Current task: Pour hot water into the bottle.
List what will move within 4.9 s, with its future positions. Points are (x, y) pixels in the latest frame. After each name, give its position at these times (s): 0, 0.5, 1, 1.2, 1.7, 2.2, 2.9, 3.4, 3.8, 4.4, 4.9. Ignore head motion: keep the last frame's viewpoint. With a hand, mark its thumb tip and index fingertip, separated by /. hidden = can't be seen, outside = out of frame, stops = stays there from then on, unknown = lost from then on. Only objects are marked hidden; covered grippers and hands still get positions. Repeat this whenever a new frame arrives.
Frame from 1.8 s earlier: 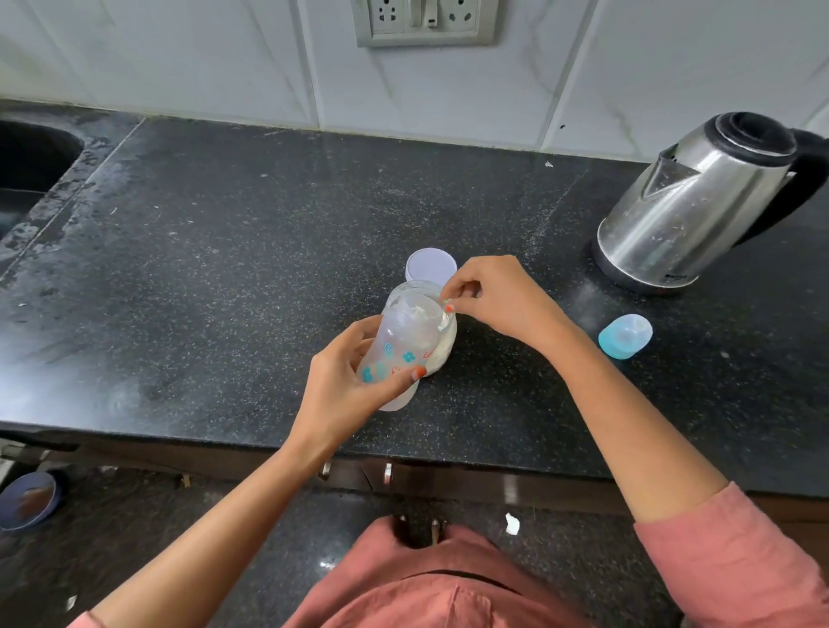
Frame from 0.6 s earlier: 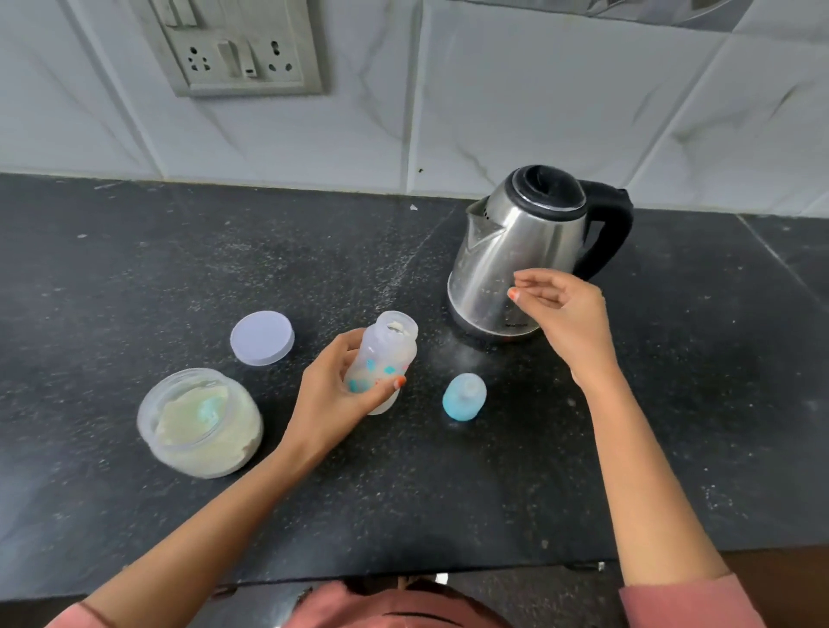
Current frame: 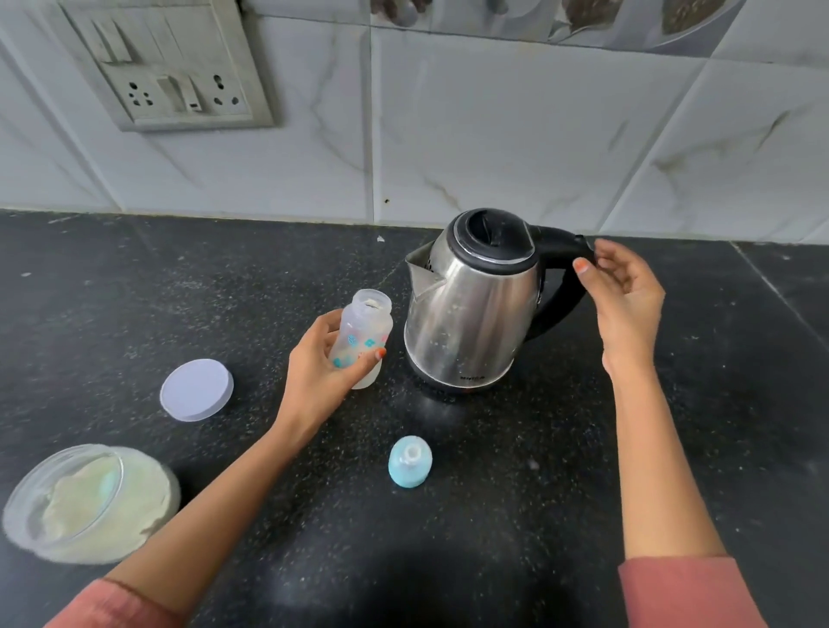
clear baby bottle with blue flowers: (361, 338) (363, 321) (345, 317) (337, 323) (347, 331) (342, 336) (328, 341) (323, 342) stops
steel electric kettle: (477, 300) (475, 297) (478, 302) (476, 301) (467, 299) (449, 297) (439, 298) (436, 297) (422, 296) (428, 298) (430, 298)
left hand: (381, 350)/(353, 310) (382, 332)/(354, 298) (364, 329)/(336, 293) (354, 338)/(328, 298) (361, 351)/(340, 306) (357, 351)/(336, 309) (344, 354)/(320, 313) (339, 356)/(315, 314) (333, 356)/(311, 315) stops
right hand: (573, 263)/(594, 241) (570, 250)/(547, 247) (576, 253)/(559, 262) (572, 243)/(556, 246) (542, 230)/(533, 221) (505, 222)/(503, 216) (472, 230)/(472, 218) (460, 233)/(465, 219) (440, 217)/(454, 217) (440, 236)/(456, 225) (451, 234)/(457, 227)

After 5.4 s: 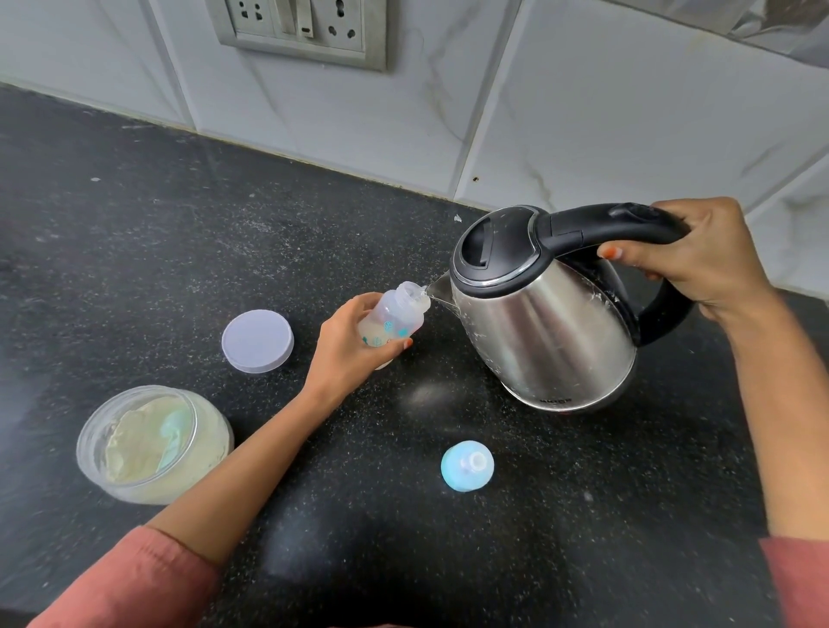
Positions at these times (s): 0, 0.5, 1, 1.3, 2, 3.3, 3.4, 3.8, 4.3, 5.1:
clear baby bottle with blue flowers: (394, 320) (392, 321) (392, 320) (392, 321) (392, 321) (395, 322) (395, 322) (395, 322) (395, 322) (420, 320)
steel electric kettle: (544, 309) (542, 311) (543, 310) (543, 311) (543, 311) (543, 310) (543, 310) (543, 311) (541, 311) (574, 319)
left hand: (407, 341)/(385, 294) (406, 342)/(382, 293) (407, 342)/(385, 295) (407, 341)/(385, 295) (406, 341)/(383, 294) (407, 341)/(384, 294) (407, 342)/(384, 294) (408, 341)/(385, 295) (408, 342)/(385, 296) (438, 340)/(415, 293)
right hand: (620, 230)/(609, 236) (607, 242)/(609, 241) (610, 239)/(612, 242) (601, 246)/(613, 243) (609, 240)/(611, 246) (596, 250)/(604, 240) (595, 250)/(602, 241) (590, 248)/(604, 236) (594, 248)/(603, 238) (697, 262)/(674, 243)

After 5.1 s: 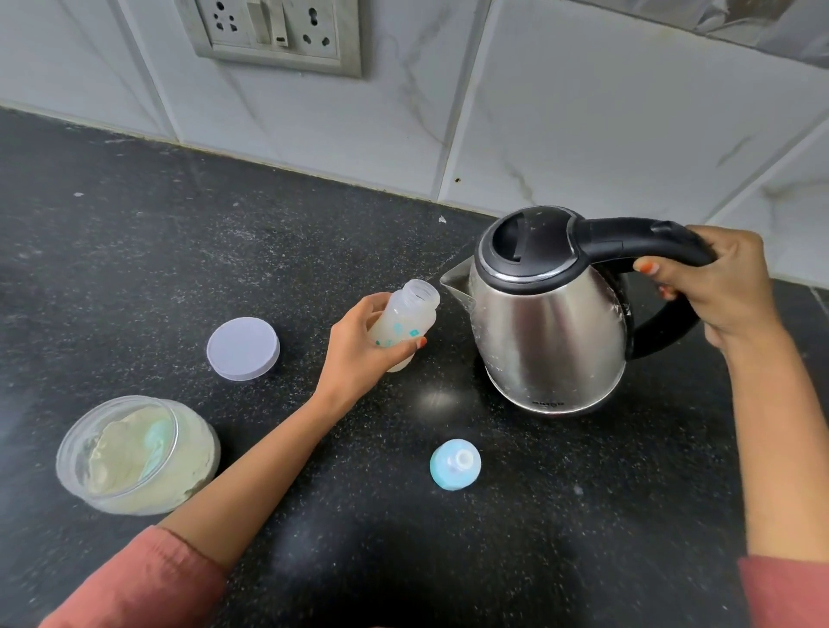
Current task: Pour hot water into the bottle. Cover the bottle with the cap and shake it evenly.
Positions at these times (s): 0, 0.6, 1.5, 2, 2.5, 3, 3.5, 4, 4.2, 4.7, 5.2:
clear baby bottle with blue flowers: (403, 321) (423, 331) (442, 347) (409, 412) (363, 474) (354, 489) stops
steel electric kettle: (548, 312) (597, 328) (604, 338) stops
blue bottle cap with clear dome: (455, 465) (455, 465) (455, 465) (455, 465) (453, 463) (458, 454) (380, 462) (368, 464) (371, 463) stops
left hand: (422, 340)/(397, 294) (444, 352)/(418, 304) (458, 369)/(437, 322) (429, 438)/(408, 389) (383, 508)/(363, 448) (376, 526)/(357, 464) (373, 518)/(352, 461) (375, 517)/(355, 456) stops
right hand: (658, 251)/(640, 234) (741, 303)/(717, 291) (735, 337)/(718, 301) (713, 368)/(742, 346) (435, 453)/(460, 419) (438, 475)/(460, 421) (347, 504)/(365, 422) (328, 505)/(354, 419) (351, 517)/(357, 421) (351, 518)/(369, 432) (334, 515)/(366, 426)

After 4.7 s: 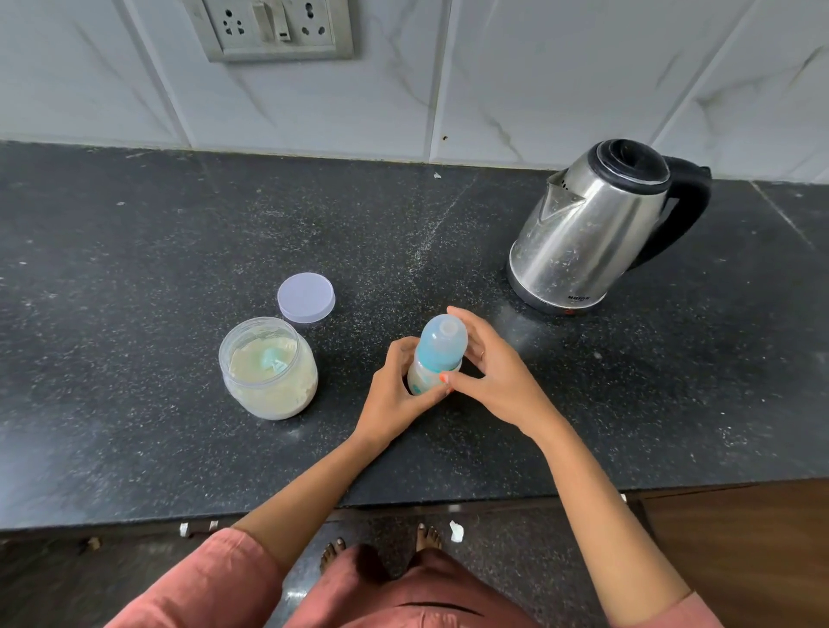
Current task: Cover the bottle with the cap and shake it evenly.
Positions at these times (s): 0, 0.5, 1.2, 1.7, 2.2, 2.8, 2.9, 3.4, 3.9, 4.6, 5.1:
clear baby bottle with blue flowers: (429, 373) (430, 373) (429, 374) (430, 375) (430, 375) (429, 375) (429, 376) (429, 376) (430, 375) (456, 363) (494, 344)
blue bottle cap with clear dome: (442, 343) (441, 345) (442, 346) (441, 345) (441, 345) (441, 344) (441, 344) (442, 345) (441, 344) (468, 334) (548, 325)
left hand: (452, 388)/(425, 343) (448, 388)/(426, 344) (451, 386)/(428, 343) (453, 388)/(427, 344) (452, 388)/(428, 343) (448, 385)/(422, 344) (448, 386)/(422, 346) (452, 387)/(424, 341) (443, 387)/(419, 339) (399, 344)/(383, 309) (399, 343)/(384, 313)
right hand: (439, 382)/(440, 313) (426, 381)/(435, 313) (438, 381)/(434, 320) (434, 381)/(432, 316) (421, 378)/(431, 318) (423, 371)/(435, 331) (418, 372)/(432, 333) (429, 376)/(436, 326) (414, 380)/(435, 321) (433, 372)/(460, 333) (513, 324)/(503, 323)

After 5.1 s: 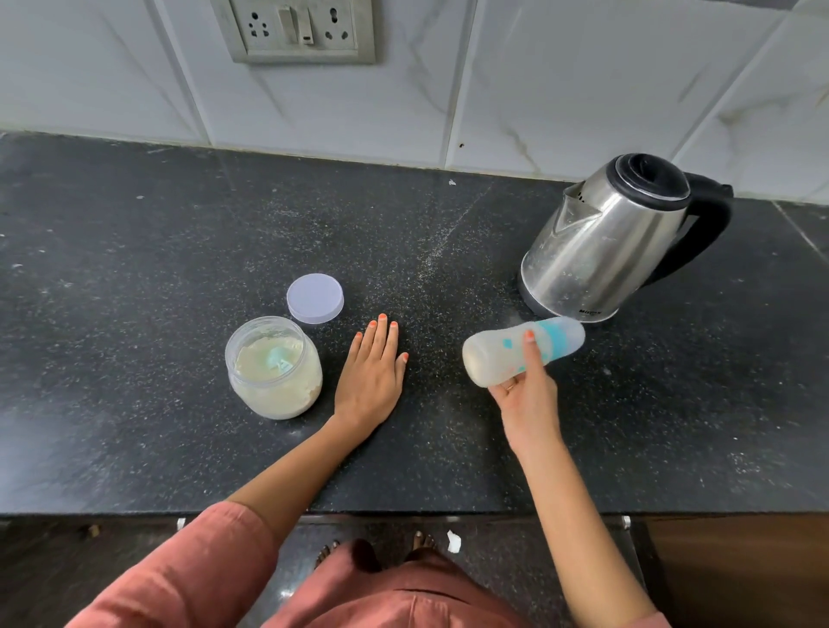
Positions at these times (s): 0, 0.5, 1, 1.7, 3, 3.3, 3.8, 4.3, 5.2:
clear baby bottle with blue flowers: (501, 355) (473, 383) (504, 337) (510, 345) (463, 381) (462, 372) (458, 381) (501, 335) (456, 374)
blue bottle cap with clear dome: (558, 338) (513, 325) (565, 312) (571, 321) (500, 318) (510, 320) (496, 316) (567, 306) (506, 318)
right hand: (522, 336)/(512, 334) (478, 355)/(480, 346) (516, 320)/(514, 312) (532, 323)/(525, 317) (462, 357)/(466, 344) (464, 348)/(466, 337) (458, 356)/(460, 342) (510, 317)/(511, 303) (459, 351)/(464, 336)

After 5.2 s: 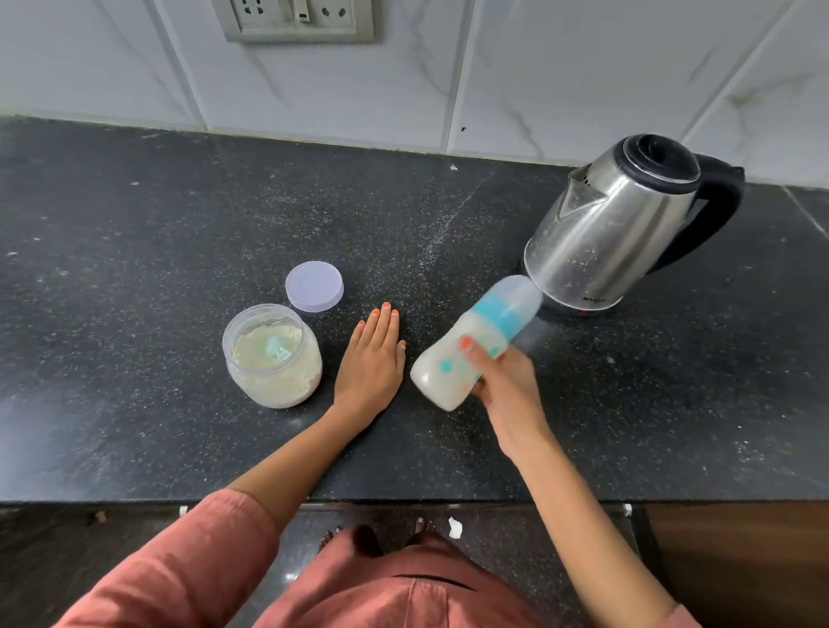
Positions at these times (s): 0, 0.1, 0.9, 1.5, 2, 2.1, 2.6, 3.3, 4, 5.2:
clear baby bottle with blue flowers: (457, 363) (450, 379) (466, 364) (489, 338) (457, 376) (479, 353) (521, 328) (488, 358) (452, 378) (453, 390)
blue bottle cap with clear dome: (509, 306) (488, 315) (516, 305) (558, 303) (498, 312) (537, 301) (590, 314) (546, 310) (493, 314) (488, 323)
right hand: (460, 339)/(466, 324) (450, 356)/(457, 339) (471, 337)/(476, 323) (500, 316)/(501, 302) (458, 352)/(462, 338) (490, 328)/(492, 316) (535, 312)/(533, 299) (502, 331)/(500, 318) (448, 359)/(454, 340) (448, 374)/(454, 350)

